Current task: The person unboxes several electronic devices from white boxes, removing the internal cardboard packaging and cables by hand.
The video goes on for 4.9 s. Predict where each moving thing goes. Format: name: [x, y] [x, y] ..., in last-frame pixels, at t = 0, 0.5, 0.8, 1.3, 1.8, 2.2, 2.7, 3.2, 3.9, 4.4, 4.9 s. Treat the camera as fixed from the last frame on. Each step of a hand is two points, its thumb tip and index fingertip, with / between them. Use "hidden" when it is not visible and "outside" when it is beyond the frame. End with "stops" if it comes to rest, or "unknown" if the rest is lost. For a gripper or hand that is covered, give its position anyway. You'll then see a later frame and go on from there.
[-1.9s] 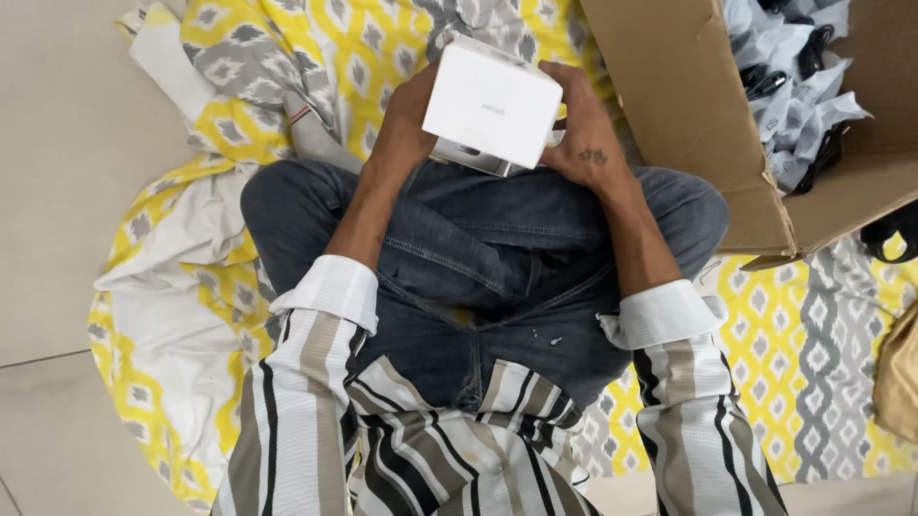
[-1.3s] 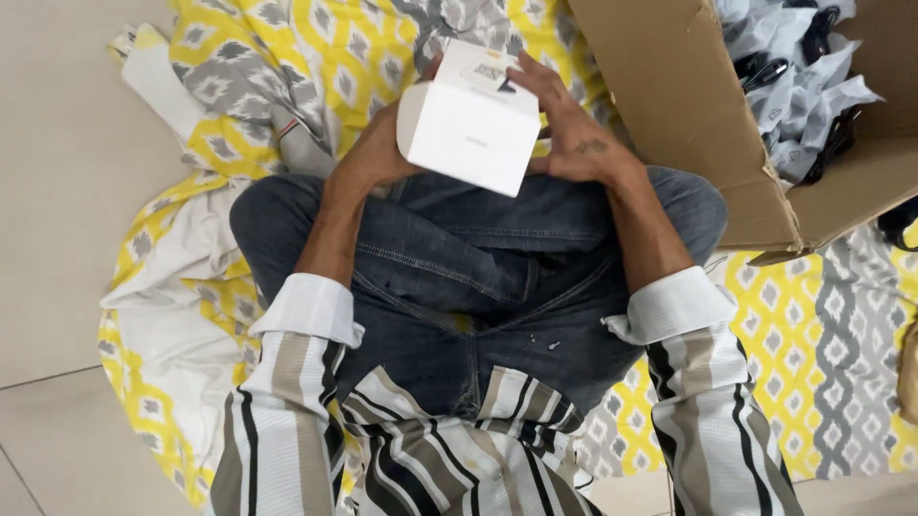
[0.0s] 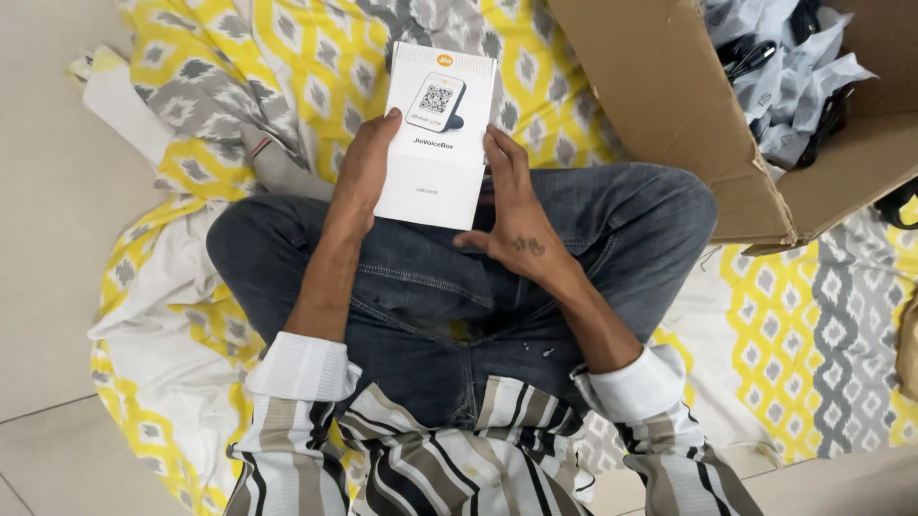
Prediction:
white JioVoiceBox box: [436, 132] [441, 122] [437, 97] [442, 101] [365, 54] outside outside hidden hidden hidden hidden
white JioVoiceBox box: hidden hidden hidden hidden outside outside outside outside outside outside [485, 76]
left hand: [394, 110]/[399, 118] [405, 116]/[395, 126] [395, 93]/[408, 111] [407, 100]/[418, 116] [329, 77]/[296, 73] [259, 277]/[216, 264] [266, 274]/[231, 253] [269, 256]/[233, 239] [338, 34]/[306, 5] outside [439, 141]/[455, 16]
right hand: [456, 232]/[487, 131] [475, 227]/[489, 143] [466, 184]/[489, 100] [493, 111]/[493, 129] [390, 25]/[364, 29] outside outside [309, 102]/[297, 56] [505, 117]/[529, 69] [497, 98]/[523, 50] [556, 61]/[549, 29]

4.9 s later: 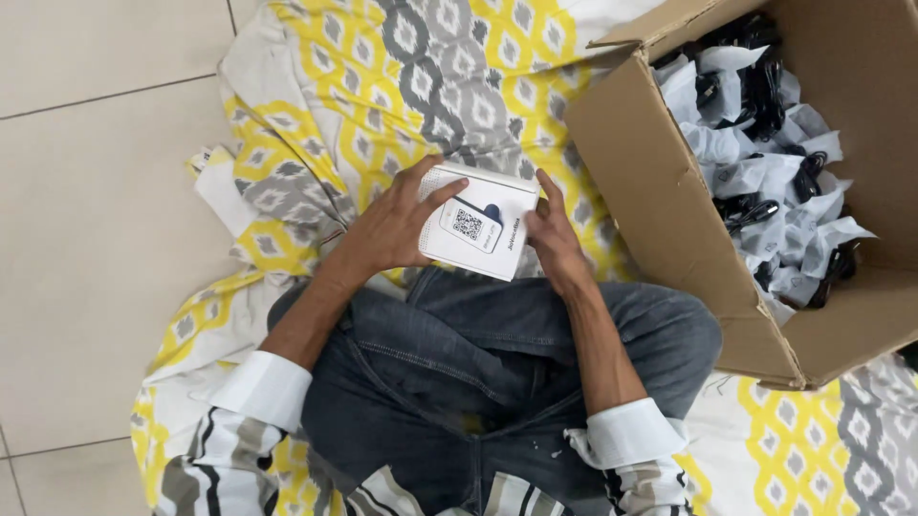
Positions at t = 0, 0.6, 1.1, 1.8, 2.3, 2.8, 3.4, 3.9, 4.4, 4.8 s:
white JioVoiceBox box: [478, 221] [469, 229] [474, 219] [460, 209] [451, 210] [449, 202] [449, 208] [448, 201] [454, 190] [454, 184]
left hand: [442, 262]/[458, 176] [421, 256]/[434, 187] [454, 271]/[463, 205] [471, 269]/[452, 206] [431, 255]/[421, 194] [407, 215]/[410, 195] [391, 202]/[402, 194] [393, 185]/[407, 192] [392, 154]/[404, 177] [391, 146]/[407, 169]
right hand: [541, 208]/[541, 178] [502, 218]/[524, 223] [514, 248]/[512, 238] [492, 283]/[471, 259] [503, 255]/[489, 206] [487, 260]/[479, 229] [478, 252]/[476, 214] [470, 259]/[467, 223] [473, 244]/[466, 222] [468, 230]/[468, 217]

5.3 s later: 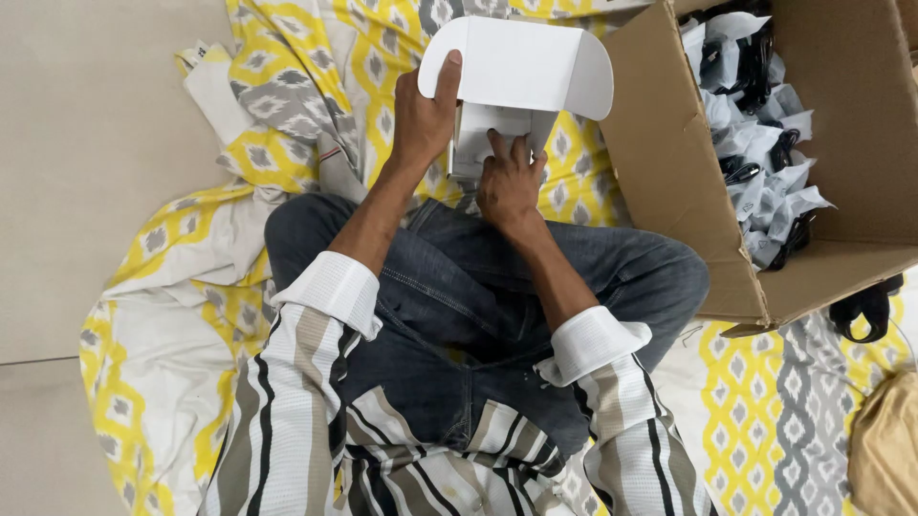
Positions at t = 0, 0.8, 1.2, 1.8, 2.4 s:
white JioVoiceBox box: [505, 109] [507, 103] [516, 86] [516, 113] [517, 117]
left hand: [456, 58]/[460, 88] [463, 48]/[464, 67] [480, 24]/[473, 31] [476, 72]/[476, 64] [479, 85]/[478, 73]
right hand: [488, 175]/[491, 174] [486, 149]/[484, 107] [499, 149]/[490, 79] [503, 176]/[495, 129] [499, 153]/[496, 122]

